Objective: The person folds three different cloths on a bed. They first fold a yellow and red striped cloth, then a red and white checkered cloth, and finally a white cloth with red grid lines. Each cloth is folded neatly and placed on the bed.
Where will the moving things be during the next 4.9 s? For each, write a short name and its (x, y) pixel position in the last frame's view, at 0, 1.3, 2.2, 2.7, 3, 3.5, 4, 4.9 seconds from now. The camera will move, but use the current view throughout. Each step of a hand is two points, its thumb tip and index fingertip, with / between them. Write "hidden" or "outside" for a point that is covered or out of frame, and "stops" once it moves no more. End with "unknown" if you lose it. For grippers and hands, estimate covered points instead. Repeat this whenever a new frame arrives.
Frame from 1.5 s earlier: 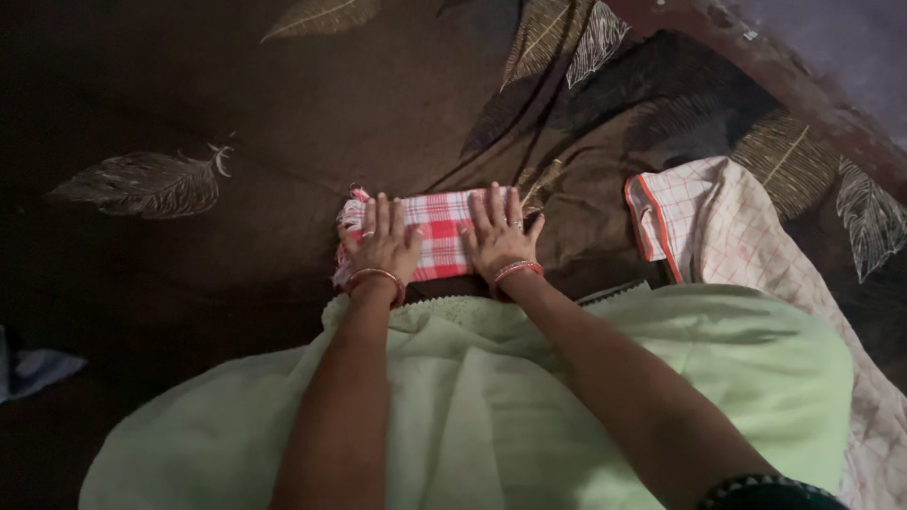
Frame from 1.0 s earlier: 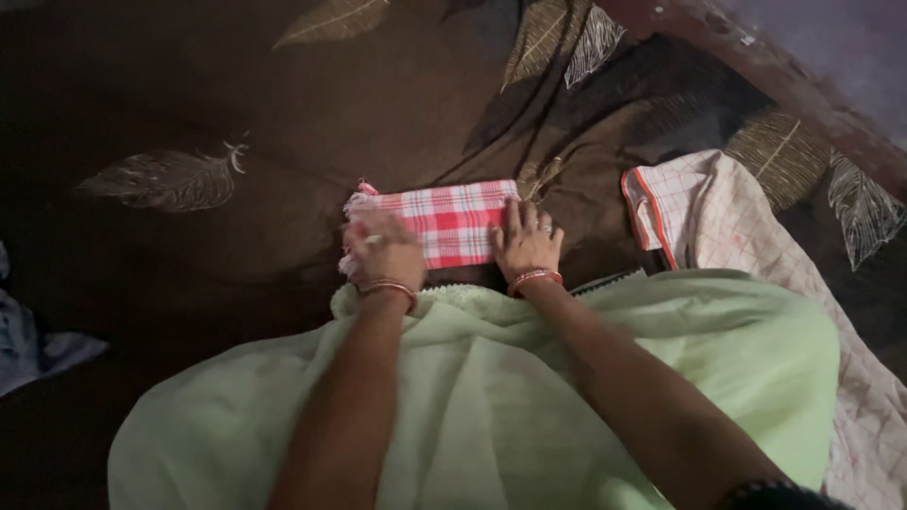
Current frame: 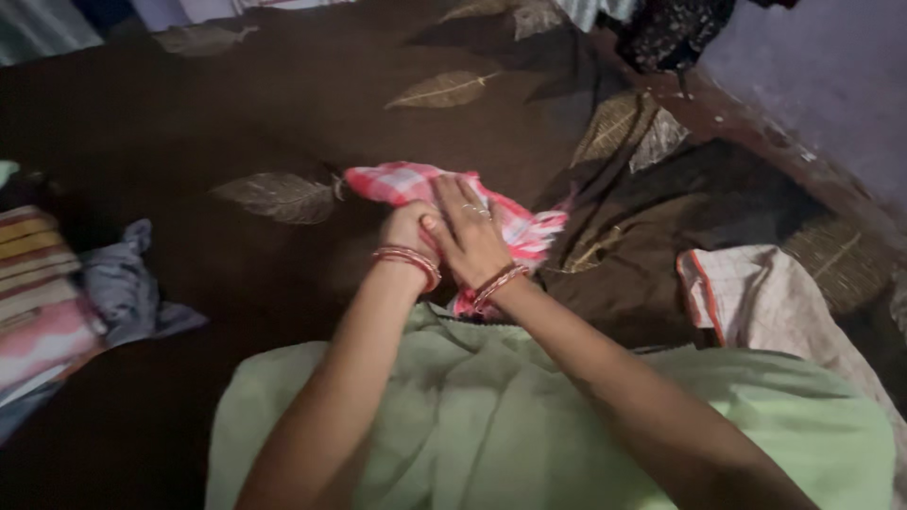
red and white checkered cloth: (456, 210) (207, 239) (335, 239) stops
white cloth with red grid lines: (782, 315) (782, 315) outside outside (826, 304) (582, 213) (535, 214) (542, 215)
left hand: (435, 208)/(433, 205) (287, 292)/(275, 287) (571, 282)/(581, 264) (519, 295)/(522, 280) (552, 289)/(538, 236) (473, 228)/(473, 225) (449, 229)/(447, 226) (520, 265)/(519, 257)
right hand: (428, 224)/(442, 181) (384, 276)/(390, 248) (707, 306)/(723, 298) (669, 259)/(682, 254) (507, 139)/(516, 130) (470, 227)/(469, 201) (539, 281)/(551, 255) (560, 299)/(563, 280)

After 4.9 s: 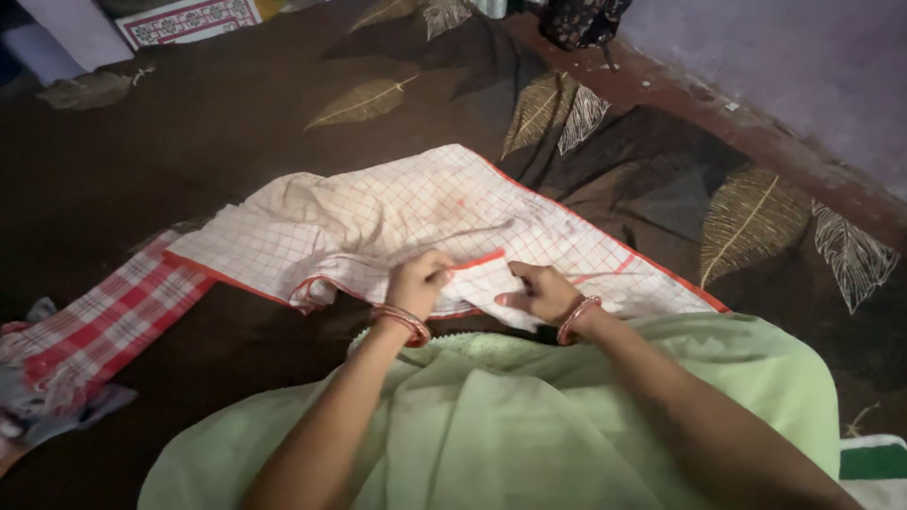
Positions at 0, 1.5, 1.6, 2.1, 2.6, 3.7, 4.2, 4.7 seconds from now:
left hand: (454, 271)/(452, 263) (447, 297)/(458, 298) (458, 303)/(463, 297) (454, 317)/(456, 317) (444, 320)/(450, 313) (448, 300)/(451, 295) (406, 218)/(406, 214) (437, 243)/(437, 242)
right hand: (501, 297)/(502, 276) (500, 306)/(491, 301) (494, 316)/(489, 316) (524, 255)/(516, 251) (521, 277)/(532, 274) (514, 260)/(531, 237) (475, 318)/(465, 304) (462, 273)/(460, 267)

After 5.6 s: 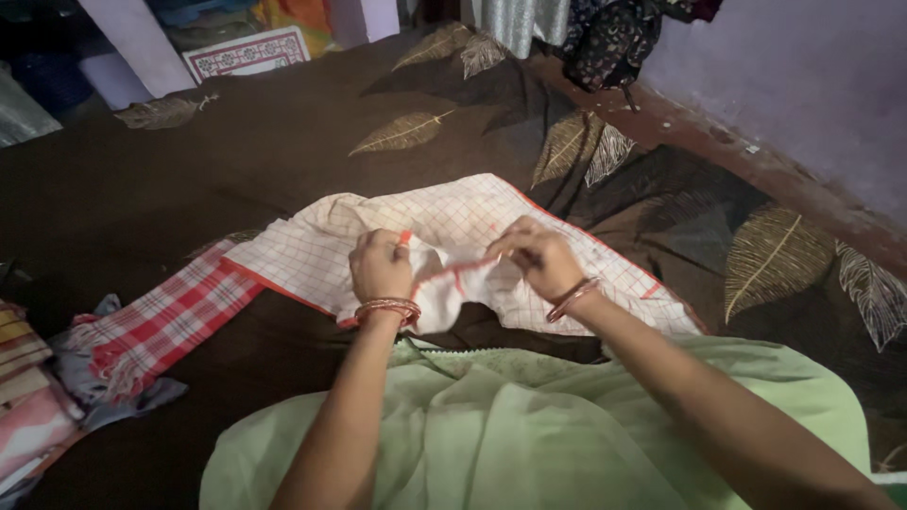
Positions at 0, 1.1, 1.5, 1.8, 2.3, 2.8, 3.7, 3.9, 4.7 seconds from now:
white cloth with red grid lines: (456, 245) (440, 241) (446, 253) (447, 253) (451, 247) (461, 254) (481, 246) (488, 247) (491, 254)
left hand: (402, 244)/(397, 241) (467, 285)/(460, 271) (386, 281)/(385, 275) (361, 268)/(342, 251) (464, 297)/(474, 284) (409, 292)/(411, 288) (454, 281)/(454, 274) (473, 299)/(473, 295) (311, 278)/(315, 280)
right hand: (511, 259)/(492, 251) (499, 237)/(499, 240) (602, 167)/(589, 178) (626, 160)/(613, 176) (624, 161)/(612, 178) (649, 164)/(633, 186) (495, 290)/(487, 255) (477, 295)/(465, 284) (575, 219)/(568, 204)

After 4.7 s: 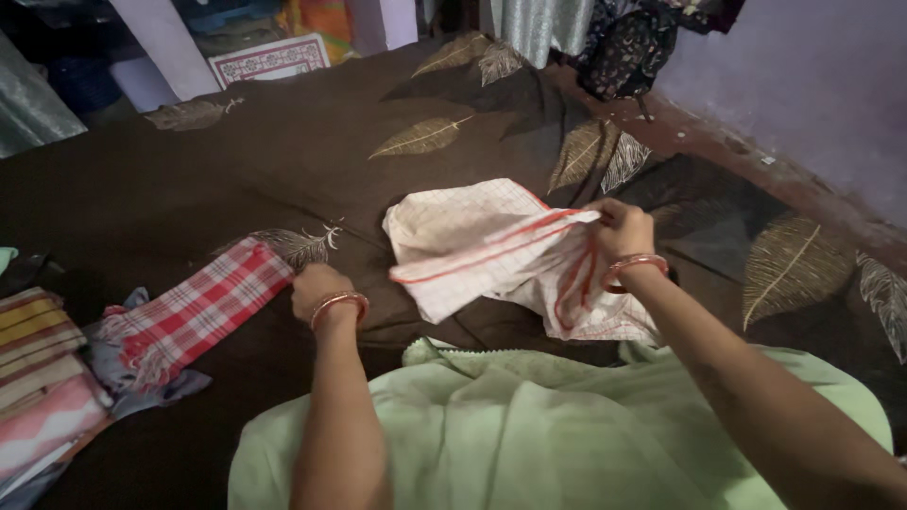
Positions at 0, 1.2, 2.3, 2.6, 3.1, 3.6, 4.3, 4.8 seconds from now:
white cloth with red grid lines: (507, 255) (508, 261) (494, 277) (501, 278) (499, 279) (503, 277) (503, 275) (507, 283)
left hand: (331, 274)/(334, 277) (423, 273)/(431, 262) (410, 249)/(415, 225) (462, 252)/(468, 243) (469, 264)/(469, 237) (466, 259)/(475, 239) (465, 252)/(461, 244) (459, 255)/(461, 247)
right hand: (592, 222)/(585, 208) (582, 228)/(578, 212) (523, 219)/(487, 253) (500, 249)/(477, 245) (490, 263)/(480, 224) (489, 262)/(481, 260) (489, 262)/(485, 248) (471, 261)/(464, 244)

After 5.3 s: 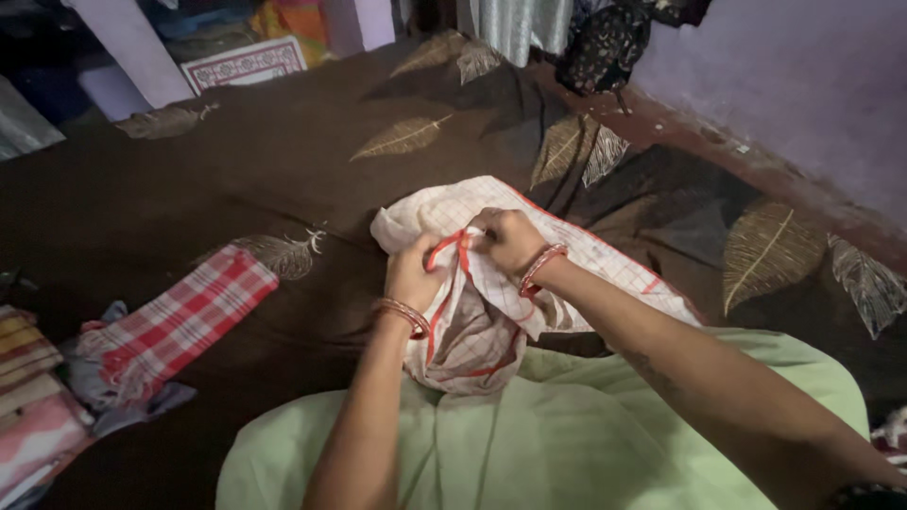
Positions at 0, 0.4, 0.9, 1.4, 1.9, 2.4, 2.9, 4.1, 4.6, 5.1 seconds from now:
white cloth with red grid lines: (493, 273) (491, 266) (513, 244) (499, 200) (481, 111) outside outside (393, 38) outside (392, 131)
left hand: (444, 265)/(442, 247) (495, 312)/(492, 312) (396, 353)/(419, 286) (310, 183)/(335, 161) (207, 38)/(218, 34) outside outside outside outside (176, 99)/(190, 87)
right hand: (466, 245)/(469, 232) (483, 200)/(490, 193) (581, 138)/(585, 134) (595, 68)/(599, 66) outside outside outside outside outside (588, 25)/(550, 25)

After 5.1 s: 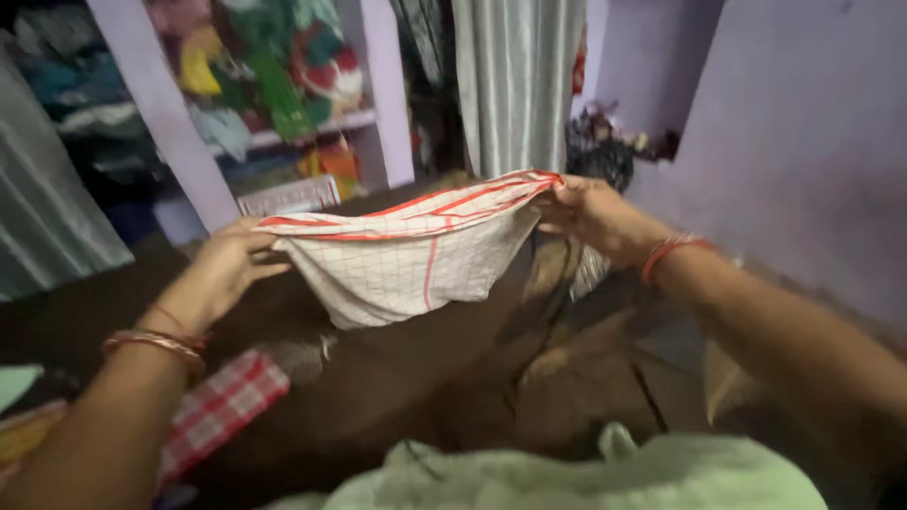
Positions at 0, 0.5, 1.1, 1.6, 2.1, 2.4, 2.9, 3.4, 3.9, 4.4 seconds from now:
white cloth with red grid lines: (418, 255) (447, 347) (456, 369) (454, 359) (450, 365) (449, 364) (448, 369) (455, 371) (451, 355) (446, 341)
left hand: (272, 235)/(282, 227) (332, 411)/(348, 410) (410, 432)/(405, 433) (491, 419)/(479, 392) (385, 424)/(355, 426) (469, 397)/(458, 371) (377, 388)/(349, 383) (455, 368)/(439, 349) (446, 331)/(428, 314) (430, 298)/(414, 284)
right hand: (557, 185)/(532, 184) (608, 354)/(599, 370) (559, 406)/(548, 403) (500, 426)/(495, 397) (547, 390)/(564, 369) (497, 389)/(486, 359) (500, 362)/(511, 342) (463, 367)/(459, 344) (450, 330)/(450, 307) (440, 297)/(440, 277)

